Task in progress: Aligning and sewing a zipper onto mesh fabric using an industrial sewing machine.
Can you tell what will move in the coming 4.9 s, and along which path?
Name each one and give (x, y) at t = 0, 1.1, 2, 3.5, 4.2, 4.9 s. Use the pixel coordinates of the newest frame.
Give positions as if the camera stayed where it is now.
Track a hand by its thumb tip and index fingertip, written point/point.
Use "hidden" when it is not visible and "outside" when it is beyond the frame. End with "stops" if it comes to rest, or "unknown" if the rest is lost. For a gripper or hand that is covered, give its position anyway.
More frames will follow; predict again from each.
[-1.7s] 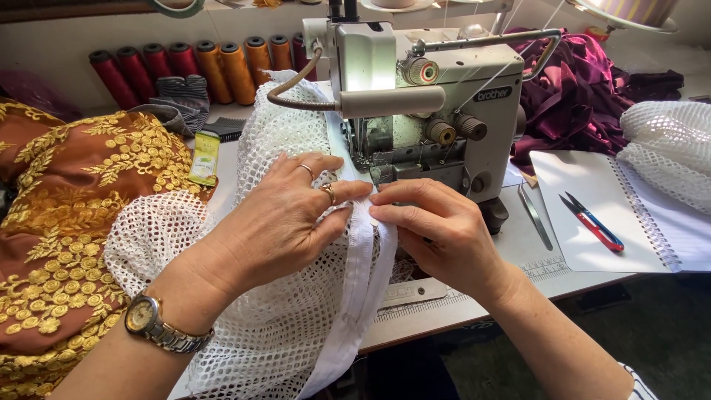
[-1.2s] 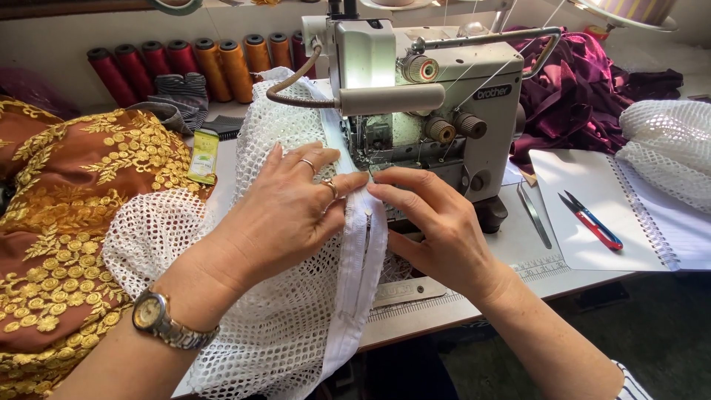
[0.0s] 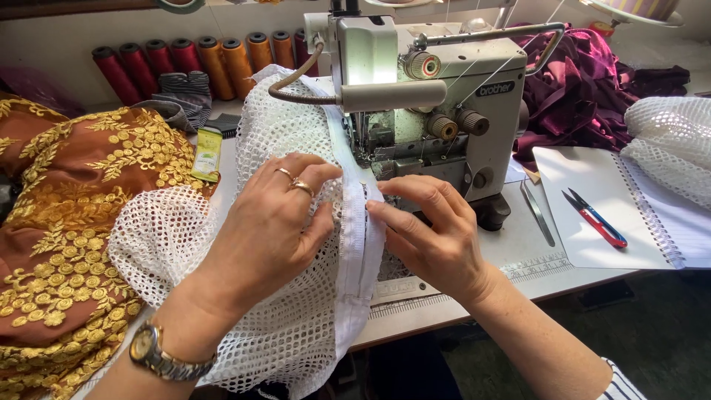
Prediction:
white mesh fabric with zipper: (306, 261) (297, 273) (302, 266) (294, 227) (282, 230) (298, 240)
left hand: (334, 207)/(340, 174) (344, 211)/(368, 187) (338, 211)/(373, 193) (306, 253)/(269, 192) (222, 228)/(229, 223) (230, 244)/(238, 180)
right hand: (380, 221)/(372, 204) (391, 210)/(376, 209) (389, 224)/(374, 211) (379, 263)/(377, 260) (386, 267)/(388, 271) (391, 265)/(392, 267)

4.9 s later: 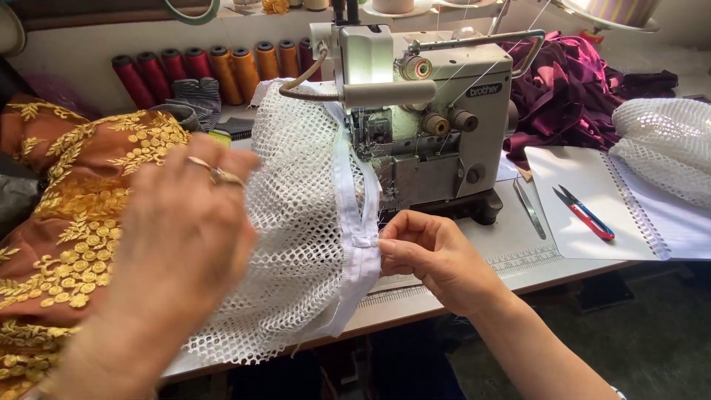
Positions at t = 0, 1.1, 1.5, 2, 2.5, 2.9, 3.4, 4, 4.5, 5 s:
white mesh fabric with zipper: (298, 222) (281, 230) (289, 221) (286, 179) (290, 170) (291, 163) (280, 159) (278, 152) (276, 152) (280, 146)
left hand: (238, 223)/(245, 168) (283, 192)/(318, 178) (284, 173)/(313, 157) (295, 149)/(305, 110) (324, 225)/(372, 185) (325, 215)/(364, 187) (322, 203)/(368, 178) (329, 193)/(361, 175) (313, 195)/(361, 174) (302, 199)/(338, 158)
right hand: (382, 245)/(383, 248) (349, 202)/(332, 174) (347, 167)/(339, 162) (379, 153)/(374, 144) (382, 236)/(375, 229) (381, 230)/(371, 223) (381, 213)/(371, 204) (376, 205)/(368, 195) (378, 191)/(367, 191) (372, 192)/(361, 178)

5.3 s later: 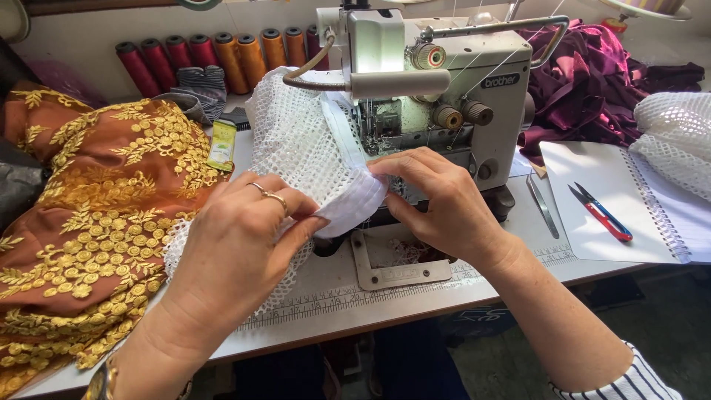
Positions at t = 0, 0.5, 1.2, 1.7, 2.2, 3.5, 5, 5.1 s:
white mesh fabric with zipper: (302, 172) (293, 183) (301, 193) (312, 179) (298, 190) (306, 173) (301, 167) (301, 167)
left hand: (322, 221)/(310, 215) (317, 193)/(303, 231) (278, 179)/(293, 180) (318, 251)/(363, 208) (360, 211)/(373, 172) (352, 210)/(371, 168) (348, 208)/(365, 174) (347, 208)/(365, 175)
right hand: (384, 192)/(373, 173) (362, 210)/(354, 187) (402, 159)/(374, 134) (380, 182)/(364, 183) (393, 235)/(378, 222) (420, 182)/(397, 174) (398, 173)/(378, 169) (399, 172)/(380, 167)

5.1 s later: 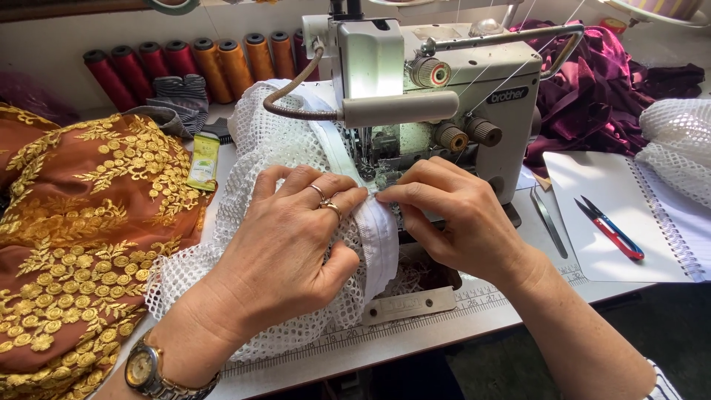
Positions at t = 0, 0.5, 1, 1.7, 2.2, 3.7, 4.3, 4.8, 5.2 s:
left hand: (344, 247)/(362, 206) (337, 242)/(366, 198) (334, 240)/(368, 194) (343, 232)/(369, 192) (363, 224)/(367, 192) (365, 221)/(358, 195) (365, 218)/(353, 199) (366, 219)/(352, 198) (366, 219)/(356, 190)
right hand: (402, 203)/(379, 198) (401, 205)/(377, 198) (398, 208)/(371, 191) (397, 213)/(369, 196) (399, 219)/(376, 203) (400, 214)/(379, 199) (400, 215)/(378, 195) (402, 217)/(379, 203) (396, 217)/(374, 204)

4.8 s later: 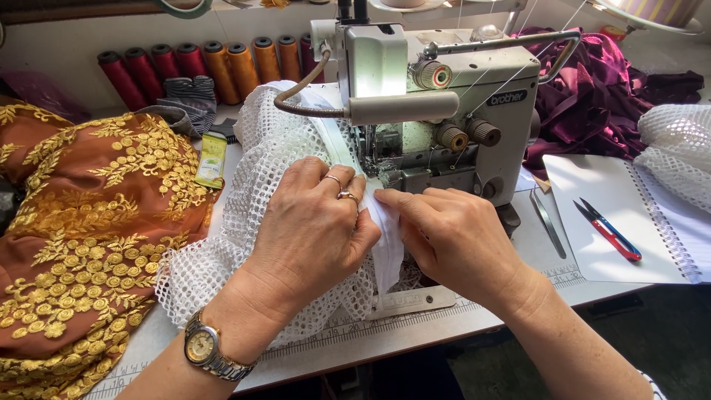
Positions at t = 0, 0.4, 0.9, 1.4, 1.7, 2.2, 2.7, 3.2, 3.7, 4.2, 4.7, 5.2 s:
left hand: (369, 212)/(356, 192) (369, 212)/(360, 185) (368, 211)/(362, 182) (364, 209)/(356, 186) (367, 210)/(356, 185) (366, 210)/(356, 188) (365, 209)/(353, 188) (360, 210)/(355, 176) (357, 208)/(354, 173) (351, 202)/(356, 164) (352, 222)/(377, 197) (346, 210)/(375, 187)
right hand: (403, 210)/(382, 197) (397, 209)/(376, 197) (396, 206)/(378, 196) (401, 203)/(377, 196) (401, 203)/(377, 190) (398, 196)/(379, 189) (401, 203)/(381, 188) (414, 204)/(387, 185) (391, 214)/(375, 194) (381, 230)/(376, 193) (398, 236)/(380, 219) (387, 237)/(379, 207)

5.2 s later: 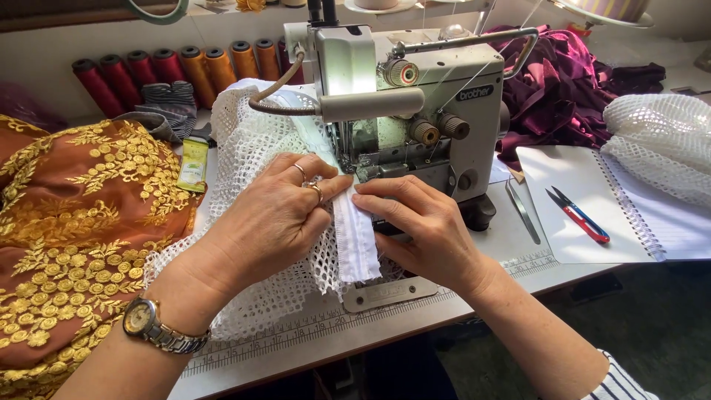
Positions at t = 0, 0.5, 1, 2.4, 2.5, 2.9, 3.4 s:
white mesh fabric with zipper: (267, 183) (262, 195) (267, 204) (254, 182) stops
left hand: (325, 205)/(353, 182) (319, 205)/(351, 178) (304, 249)/(317, 217) (341, 219)/(359, 190) (337, 215)/(359, 187) (332, 230)/(350, 197) (324, 224)/(351, 197)
right hand: (365, 228)/(356, 200) (370, 230)/(356, 211) (376, 241)/(357, 227) (372, 225)/(365, 222) (371, 223)/(365, 221) (372, 223)/(361, 219) (374, 223)/(361, 215)

